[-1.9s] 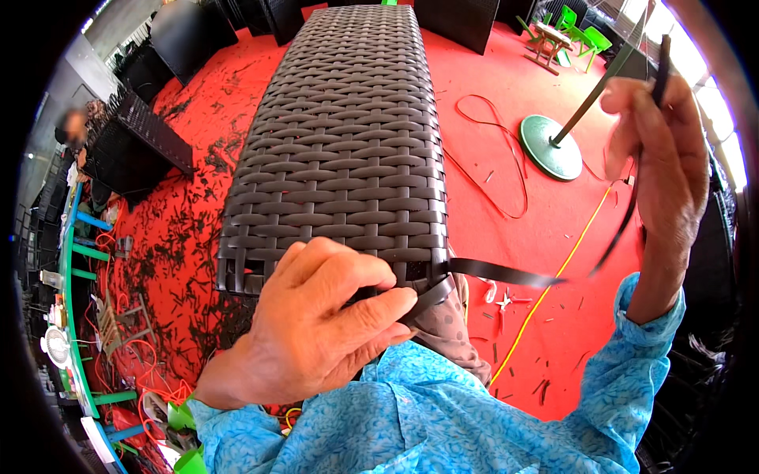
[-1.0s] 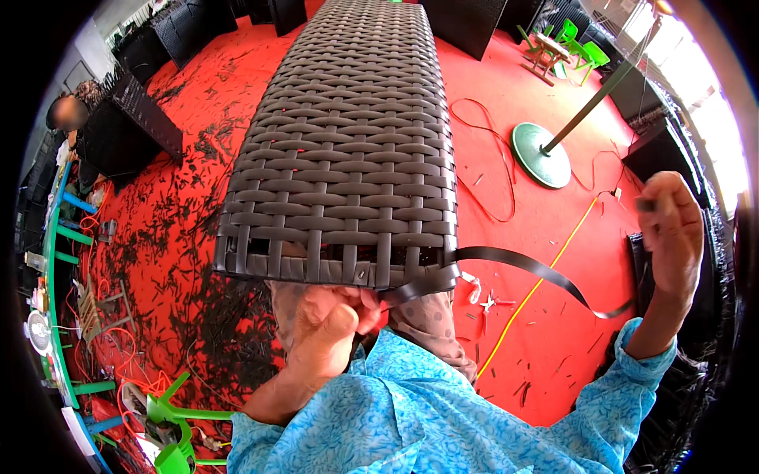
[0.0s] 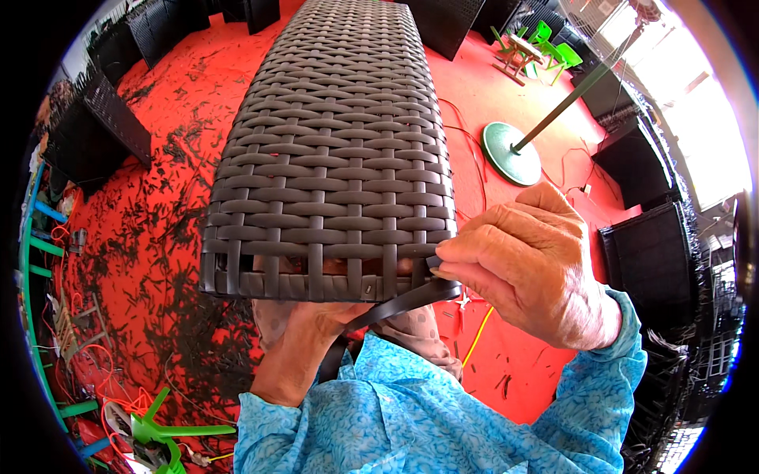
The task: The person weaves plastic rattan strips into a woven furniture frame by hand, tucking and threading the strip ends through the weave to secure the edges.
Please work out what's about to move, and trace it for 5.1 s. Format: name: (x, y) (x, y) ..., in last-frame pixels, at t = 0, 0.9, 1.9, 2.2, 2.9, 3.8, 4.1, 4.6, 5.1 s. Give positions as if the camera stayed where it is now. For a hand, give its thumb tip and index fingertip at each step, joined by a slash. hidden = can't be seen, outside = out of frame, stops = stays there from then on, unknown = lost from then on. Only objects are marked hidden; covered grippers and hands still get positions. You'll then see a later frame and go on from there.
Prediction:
dark woven rattan furniture frame: (334, 160) (334, 159) (335, 156) (338, 160) (328, 155) (329, 154) (328, 154) (326, 144) (329, 144)
long dark plastic rattan strip: (434, 262) (408, 268) (411, 269) (439, 263) (469, 269) (378, 261) (371, 261) (355, 248) (336, 263)
left hand: (394, 269)/(398, 226) (380, 263)/(391, 219) (376, 279)/(391, 245) (388, 279)/(393, 249) (318, 273)/(351, 232) (301, 264)/(347, 221) (305, 258)/(348, 221) (271, 244)/(306, 221) (271, 235)/(322, 202)
right hand: (455, 277)/(464, 258) (436, 284)/(427, 257) (435, 278)/(431, 260) (429, 268)/(436, 255) (412, 253)/(419, 242) (397, 255)/(389, 243) (387, 262)/(385, 247) (374, 258)/(350, 239) (363, 267)/(349, 250)

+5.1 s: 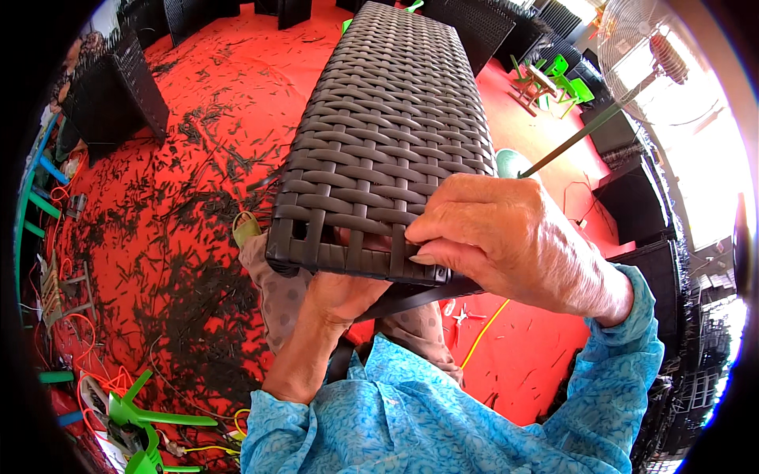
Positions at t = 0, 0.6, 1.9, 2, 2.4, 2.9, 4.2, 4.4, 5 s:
dark woven rattan furniture frame: (389, 142) (388, 142) (382, 134) (380, 132) (381, 109) (382, 123) (347, 123) (338, 120) (338, 115)
long dark plastic rattan strip: (409, 246) (432, 248) (373, 233) (367, 230) (357, 229) (339, 228) (318, 227) (308, 222) (304, 212)
left hand: (323, 218)/(378, 195) (320, 219)/(364, 206) (310, 230)/(349, 200) (317, 229)/(356, 202) (299, 227)/(331, 192) (285, 225)/(327, 189) (319, 237)/(356, 184) (311, 247)/(352, 191) (317, 244)/(356, 192)
right hand: (432, 252)/(425, 235) (439, 248)/(442, 234) (392, 233)/(407, 225) (387, 236)/(400, 224) (377, 242)/(368, 217) (371, 232)/(351, 211) (333, 232)/(347, 219) (321, 224)/(327, 210) (310, 216)/(310, 204)

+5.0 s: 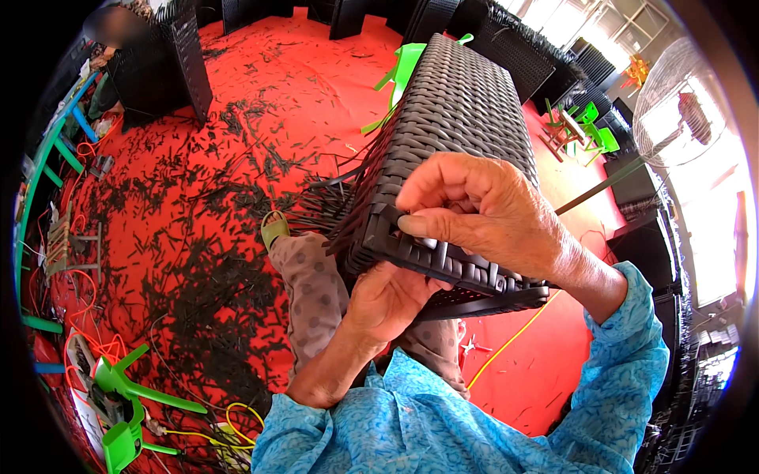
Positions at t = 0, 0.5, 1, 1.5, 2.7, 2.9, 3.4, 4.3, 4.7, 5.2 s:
dark woven rattan furniture frame: (441, 142) (443, 150) (443, 151) (443, 145) (441, 149) (443, 152) (448, 151) (480, 135) (487, 143) (454, 148)
long dark plastic rattan strip: (401, 218) (399, 228) (408, 227) (406, 235) (390, 242) (392, 246) (415, 235) (414, 240) (427, 245) (422, 238)
left hand: (392, 250)/(425, 211) (388, 250)/(422, 213) (377, 292)/(368, 263) (386, 260)/(370, 222) (383, 259)/(368, 221) (382, 258)/(367, 221) (384, 258)/(370, 224) (379, 266)/(363, 229) (389, 276)/(364, 239) (397, 275)/(374, 235)
right hand: (408, 223)/(404, 213) (413, 233)/(419, 237) (419, 234)/(439, 245) (415, 240)/(446, 246) (403, 240)/(392, 243) (414, 254)/(399, 249) (443, 238)/(444, 237) (430, 259)/(426, 237) (432, 262)/(440, 238) (445, 251)/(446, 229)

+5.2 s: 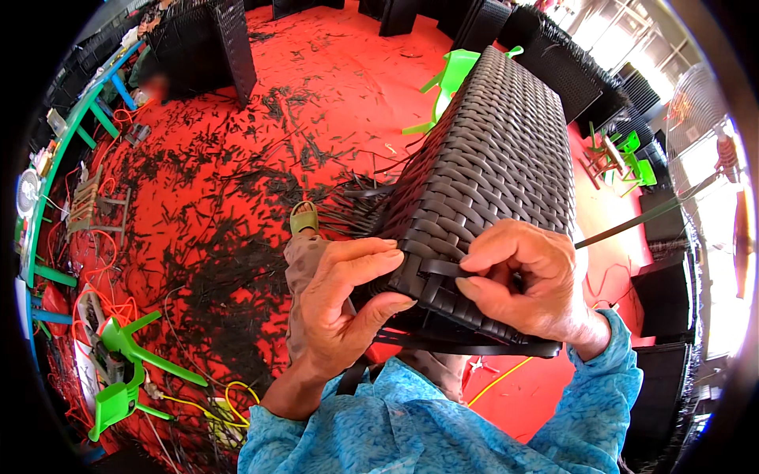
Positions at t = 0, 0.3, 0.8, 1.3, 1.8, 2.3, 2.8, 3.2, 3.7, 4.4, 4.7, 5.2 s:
dark woven rattan furniture frame: (489, 178) (488, 182) (488, 183) (487, 182) (496, 197) (488, 197) (514, 212) (514, 212) (514, 212) (514, 212) (514, 212) (489, 210)
long dark plastic rattan strip: (441, 268) (446, 271) (435, 271) (402, 260) (400, 255) (346, 233) (298, 219) (282, 208) (405, 246) (367, 236) (285, 201) (292, 212)
left hand: (410, 300)/(393, 257) (412, 302)/(395, 259) (412, 300)/(395, 257) (381, 266)/(379, 240) (364, 225)/(358, 247) (308, 234)/(343, 249) (318, 223)/(329, 237) (270, 186)/(291, 218) (293, 199)/(301, 229) (256, 211)/(291, 222) (255, 168)/(275, 193) (263, 180)/(294, 215)
right hand: (462, 284)/(466, 263) (463, 288)/(463, 268) (456, 293)/(453, 271) (440, 279)/(438, 236) (499, 362)/(506, 339) (490, 360)/(487, 353) (489, 418)/(490, 421) (555, 342)/(541, 318) (579, 325)/(573, 317) (545, 313)/(563, 308) (516, 350)/(565, 316) (488, 355)/(516, 343)

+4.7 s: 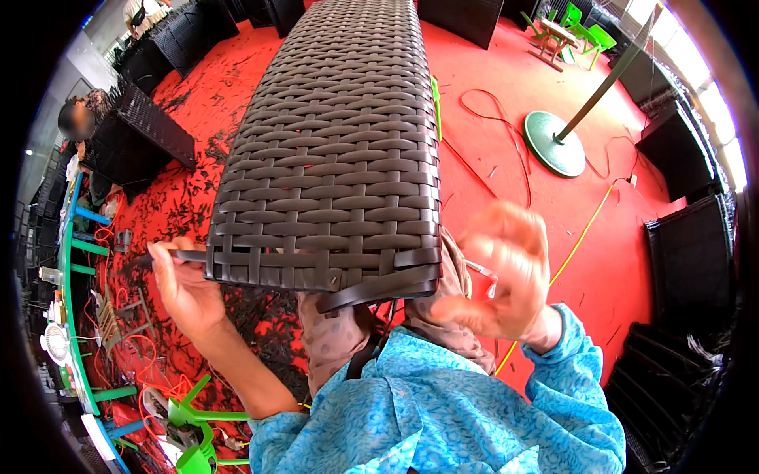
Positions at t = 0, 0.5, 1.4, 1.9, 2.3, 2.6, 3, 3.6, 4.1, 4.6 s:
dark woven rattan furniture frame: (332, 148) (342, 161) (378, 161) (406, 158) stops
long dark plastic rattan strip: (184, 255) (188, 261) (205, 262) (296, 247) (368, 243) (363, 245) (331, 145) (513, 235) (513, 262) (524, 267)
left hand: (152, 246)/(172, 254) (155, 253)/(192, 261) (256, 233)/(280, 259) (300, 232)/(334, 255) (358, 227)/(393, 257) (343, 229)/(368, 236) (425, 292)/(437, 277) (462, 312)/(472, 270) (461, 328)/(486, 273) (471, 313)/(484, 266)
right hand: (428, 303)/(448, 246) (422, 312)/(416, 297) (500, 304)/(532, 256) (561, 289)/(580, 253) (589, 224)/(582, 216) (414, 275)/(421, 248) (301, 148)/(316, 171) (475, 29)/(447, 66) (535, 258)/(570, 253) (559, 274)/(578, 266)

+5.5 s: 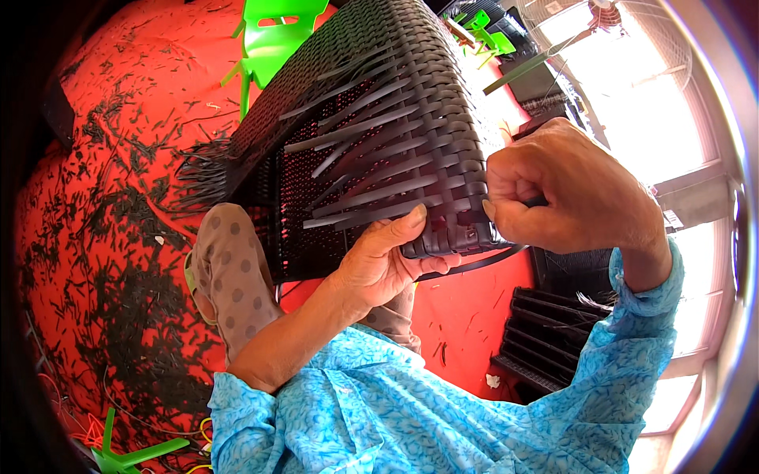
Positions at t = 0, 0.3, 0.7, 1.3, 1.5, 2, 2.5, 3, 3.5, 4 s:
dark woven rattan furniture frame: (379, 136) (375, 136) (371, 138) (372, 125) (345, 123) (368, 125) (370, 123) stops
long dark plastic rattan strip: (482, 209) (514, 207) (480, 214) (485, 214) (493, 217) (504, 200) (496, 200) (500, 210) stops
left hand: (411, 207)/(444, 194) (424, 212)/(445, 188) (409, 214)/(442, 196) (417, 217)/(443, 201) (429, 214)/(454, 206) (429, 219)/(458, 224) (426, 219)/(451, 217) (432, 224)/(450, 218) stops
right hand: (504, 206)/(528, 203) (500, 210)/(518, 204) (502, 224)/(510, 208) (509, 218)/(520, 209) (506, 215)/(517, 201) (421, 297)/(445, 239) (424, 244)/(447, 216) (424, 244)/(442, 221) (430, 247)/(443, 222) (432, 246)/(442, 224)

